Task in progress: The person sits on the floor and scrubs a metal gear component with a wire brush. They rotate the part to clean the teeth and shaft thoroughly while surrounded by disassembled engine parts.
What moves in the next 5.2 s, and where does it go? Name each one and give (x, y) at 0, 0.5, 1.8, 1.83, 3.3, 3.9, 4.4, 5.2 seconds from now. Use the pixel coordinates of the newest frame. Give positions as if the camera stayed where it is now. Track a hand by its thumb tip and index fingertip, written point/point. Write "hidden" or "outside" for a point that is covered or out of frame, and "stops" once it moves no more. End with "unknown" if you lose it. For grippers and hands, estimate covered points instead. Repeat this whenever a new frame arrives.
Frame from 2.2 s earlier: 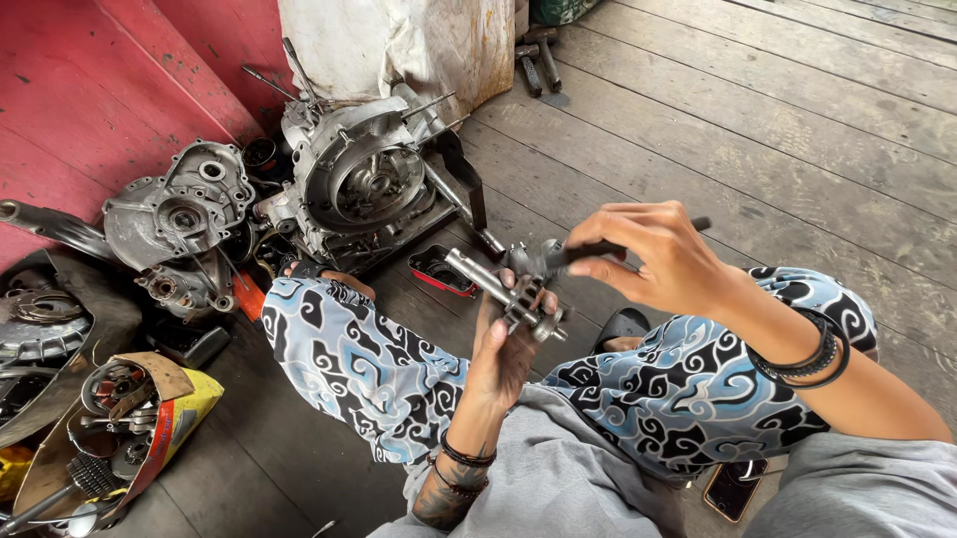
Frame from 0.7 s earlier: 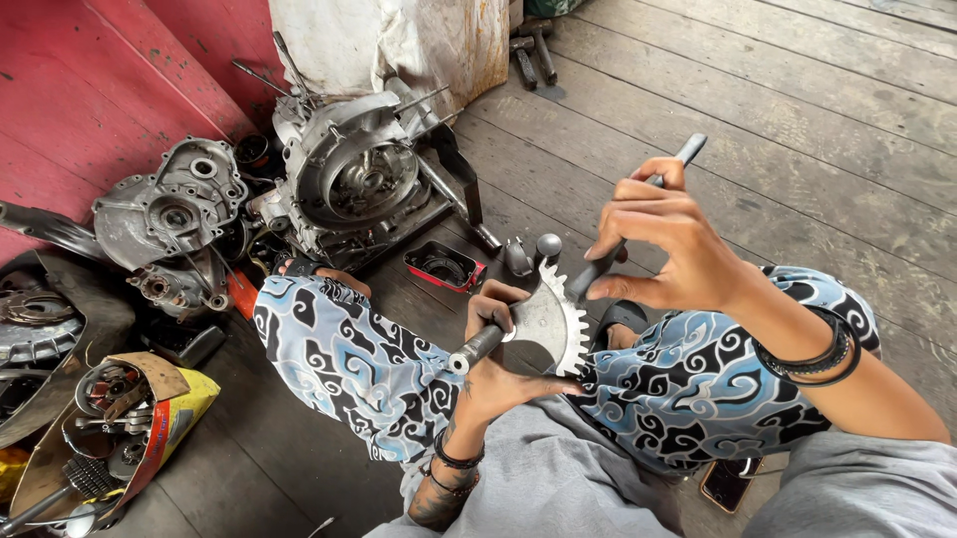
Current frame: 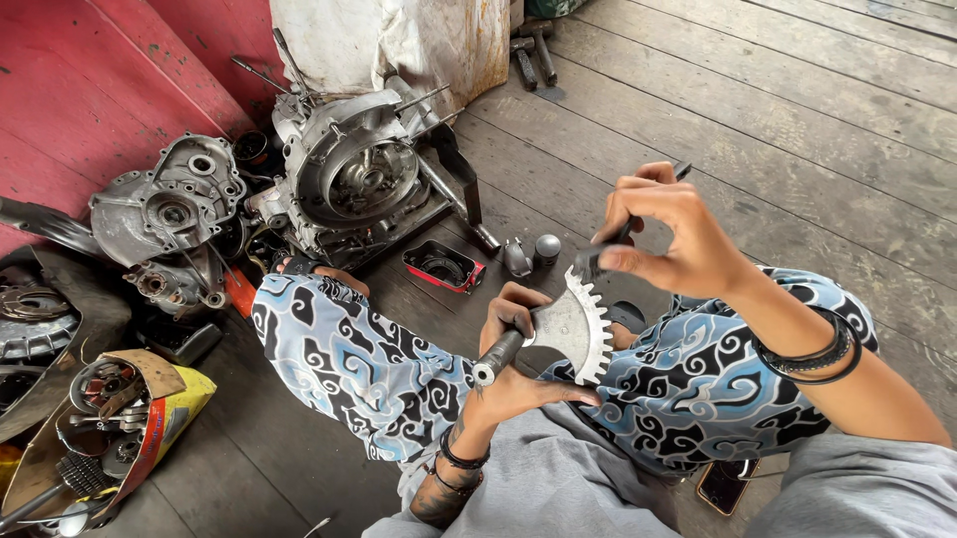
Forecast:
metal sector gear with shaft: (564, 327) (565, 330) (555, 345) (555, 345) (542, 328) (550, 336) stops
black wire brush: (631, 223) (638, 228) (661, 213) (663, 213) (695, 204) (684, 215) (686, 218) (703, 208)
left hand: (594, 399)/(522, 338) (590, 402)/(525, 340) (561, 436)/(510, 345) (561, 436)/(510, 344) (537, 421)/(505, 327) (539, 432)/(512, 332) stops
right hand: (593, 266)/(607, 251) (612, 270)/(623, 259) (600, 288)/(611, 244) (599, 288)/(610, 244) (609, 285)/(625, 247) (622, 300)/(629, 259) (614, 295)/(618, 258) (615, 285)/(630, 252)

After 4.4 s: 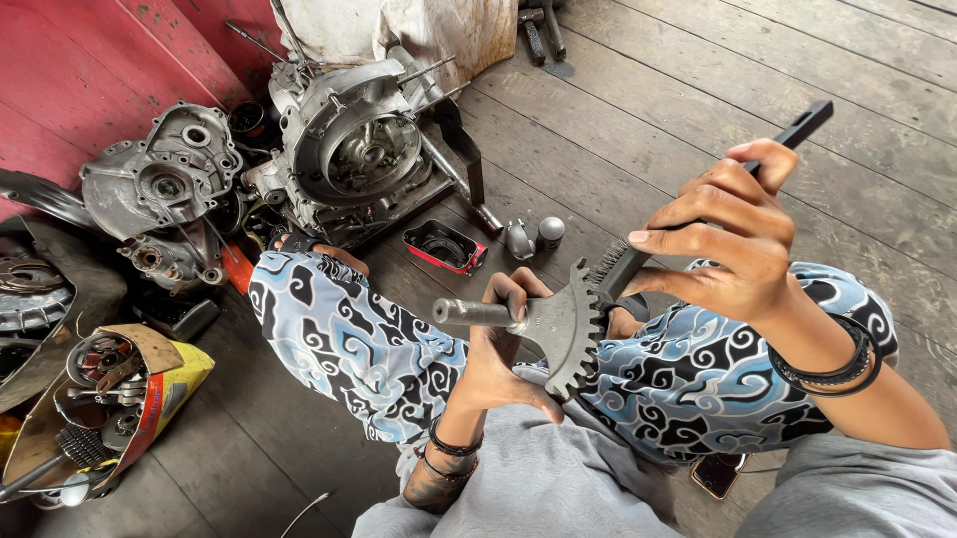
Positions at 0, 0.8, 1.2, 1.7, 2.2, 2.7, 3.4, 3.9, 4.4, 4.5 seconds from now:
metal sector gear with shaft: (558, 323) (556, 321) (557, 320) (554, 313) (547, 313) (552, 309) (543, 303) stops
black wire brush: (709, 203) (727, 193) (713, 209) (724, 201) (721, 208) (726, 206) (746, 216) (726, 231) (700, 244) (701, 243)
left hand: (541, 421)/(518, 317) (545, 419)/(515, 317) (546, 418)/(517, 316) (554, 406)/(510, 314) (546, 410)/(508, 313) (563, 401)/(512, 312) (558, 393)/(507, 303) (550, 397)/(503, 303) (566, 390)/(508, 305) (570, 389)/(507, 307)
right hand: (628, 283)/(633, 244) (629, 273)/(645, 238) (641, 297)/(651, 255) (626, 288)/(639, 252) (629, 299)/(636, 258) (630, 288)/(640, 253) (620, 307)/(643, 263) (639, 318)/(648, 274) (621, 332)/(629, 287) (620, 332)/(628, 289)

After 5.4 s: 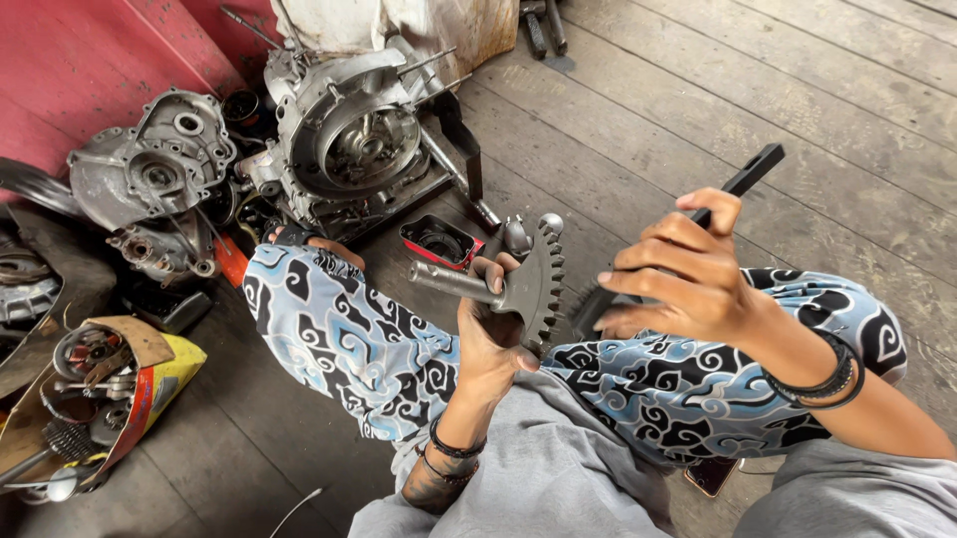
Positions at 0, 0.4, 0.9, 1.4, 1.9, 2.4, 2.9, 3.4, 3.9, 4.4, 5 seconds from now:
metal sector gear with shaft: (528, 294) (547, 308) (532, 301) (533, 291) (526, 286) (535, 299) (536, 309) (496, 331) (487, 298) (508, 311) (524, 296)
black wire brush: (676, 241) (650, 279) (683, 235) (671, 243) (634, 253) (630, 266) (653, 234) (632, 262) (609, 274) (611, 255) (642, 239)
left hand: (532, 372)/(496, 290) (511, 358)/(536, 295) (465, 341)/(535, 287) (467, 323)/(552, 276) (508, 259)/(546, 264) (515, 277)/(528, 290) (496, 275)/(517, 295) (463, 282)/(496, 315) (458, 260)/(487, 287) (471, 265)/(501, 292) (479, 250)/(511, 274)
right hand: (592, 318)/(611, 286) (611, 307)/(621, 298) (625, 258)/(628, 248) (617, 261)/(619, 245) (582, 299)/(571, 288) (580, 308)/(574, 302) (586, 283)/(600, 287) (593, 307)/(572, 292) (562, 326)/(551, 312) (567, 310)/(555, 291) (576, 297)/(572, 281)

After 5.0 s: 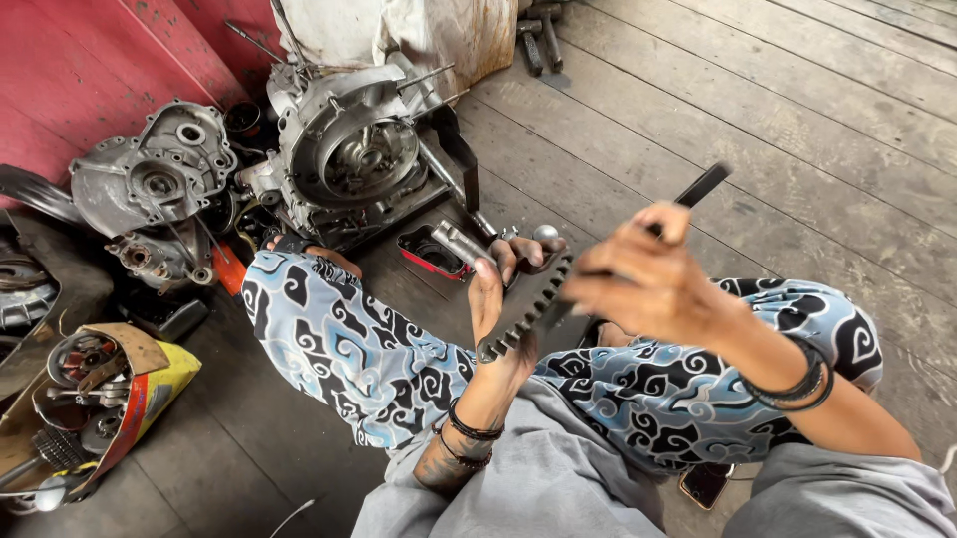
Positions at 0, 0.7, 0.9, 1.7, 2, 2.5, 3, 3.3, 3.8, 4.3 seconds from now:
metal sector gear with shaft: (517, 302) (529, 275) (526, 275) (529, 289) (503, 299) (501, 316) (510, 323) (509, 317) (515, 309) (544, 287)
black wire brush: (631, 248) (662, 214) (646, 218) (634, 235) (613, 238) (606, 249) (610, 261) (616, 255) (619, 269) (632, 260)
left hand: (474, 257)/(506, 281) (475, 232)/(511, 253) (474, 237)/(509, 260) (483, 243)/(516, 268) (454, 250)/(498, 278) (459, 260)/(502, 291) (476, 265)/(517, 301) (483, 251)/(520, 293) (489, 247)/(526, 292) (506, 240)/(529, 258)
right hand: (568, 303)/(564, 288) (590, 266)/(590, 248) (583, 289)/(571, 274) (587, 287)/(577, 270) (586, 283)/(570, 266) (577, 282)/(563, 271) (578, 318)/(563, 301) (572, 311)/(560, 296) (565, 321)/(555, 314) (576, 294)/(598, 288)

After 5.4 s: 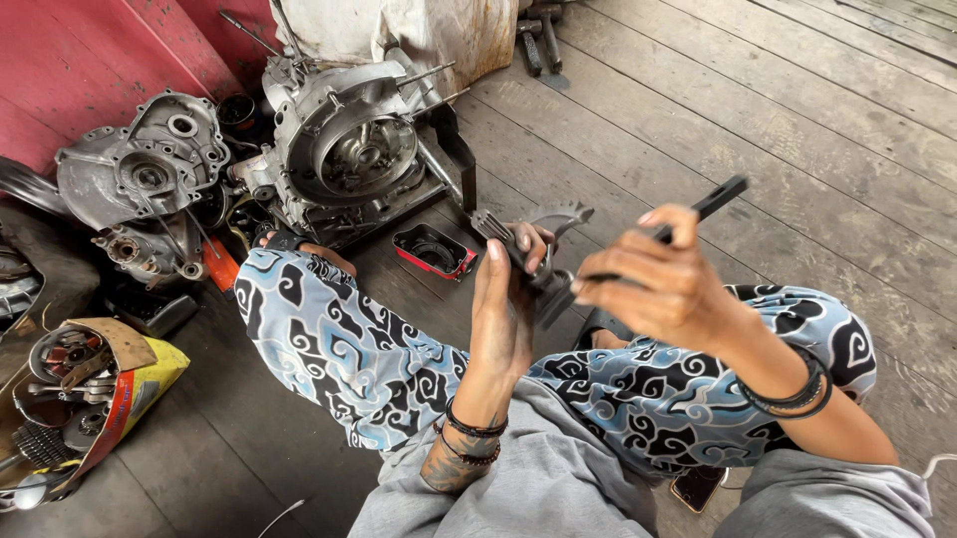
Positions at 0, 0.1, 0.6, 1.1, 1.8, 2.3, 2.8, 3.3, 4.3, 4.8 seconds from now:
metal sector gear with shaft: (538, 251) (539, 251) (533, 253) (535, 254) (548, 258) (536, 257) (548, 261) (590, 239) (553, 259) (551, 261)
black wire brush: (643, 245) (643, 241) (654, 230) (651, 241) (664, 238) (685, 221) (609, 278) (677, 211) (656, 258) (644, 245)
left hand: (487, 242)/(528, 247) (493, 241)/(534, 245) (439, 255)/(522, 237) (432, 267)/(534, 242) (434, 265)/(550, 247) (426, 268)/(536, 246) (409, 283)/(511, 241) (522, 251)/(575, 216) (526, 241)/(567, 269) (527, 246)/(553, 266)
right hand: (578, 290)/(588, 295) (583, 282)/(592, 288) (591, 270)/(603, 277) (586, 284)/(593, 287) (594, 288)/(610, 294) (614, 255)/(622, 256) (557, 304)/(577, 255) (623, 235)/(629, 212) (685, 286)/(616, 260) (583, 307)/(606, 268)

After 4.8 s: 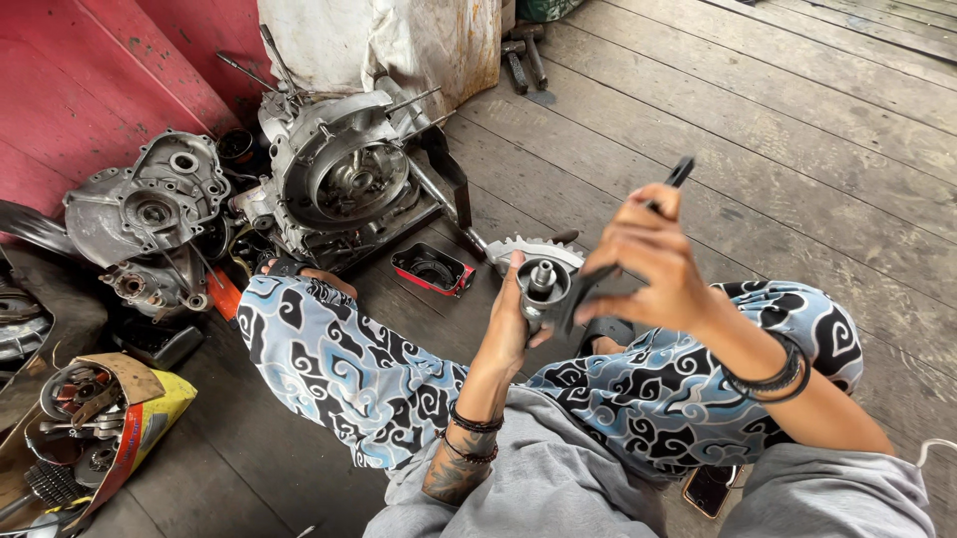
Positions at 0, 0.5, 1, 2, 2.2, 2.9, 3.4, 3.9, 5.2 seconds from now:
metal sector gear with shaft: (540, 272) (559, 303) (543, 293) (522, 288) (523, 291) (518, 296) (510, 295) (504, 292) (494, 293)
black wire brush: (622, 251) (645, 253) (612, 267) (616, 224) (617, 225) (605, 226) (622, 197) (596, 236) (621, 241)
left hand: (516, 259)/(543, 277) (544, 290)/(580, 249) (510, 325)/(540, 225) (508, 292)/(538, 256) (467, 298)/(550, 265) (460, 295)/(546, 259) (448, 342)/(533, 286) (449, 342)/(533, 289) (441, 335)/(526, 283)
right hand: (568, 315)/(589, 275) (601, 276)/(611, 255) (582, 274)/(575, 268) (594, 242)/(605, 240) (586, 250)/(606, 243) (564, 256)/(596, 241) (568, 227)/(602, 216) (547, 260)/(583, 251) (571, 254)/(619, 255)

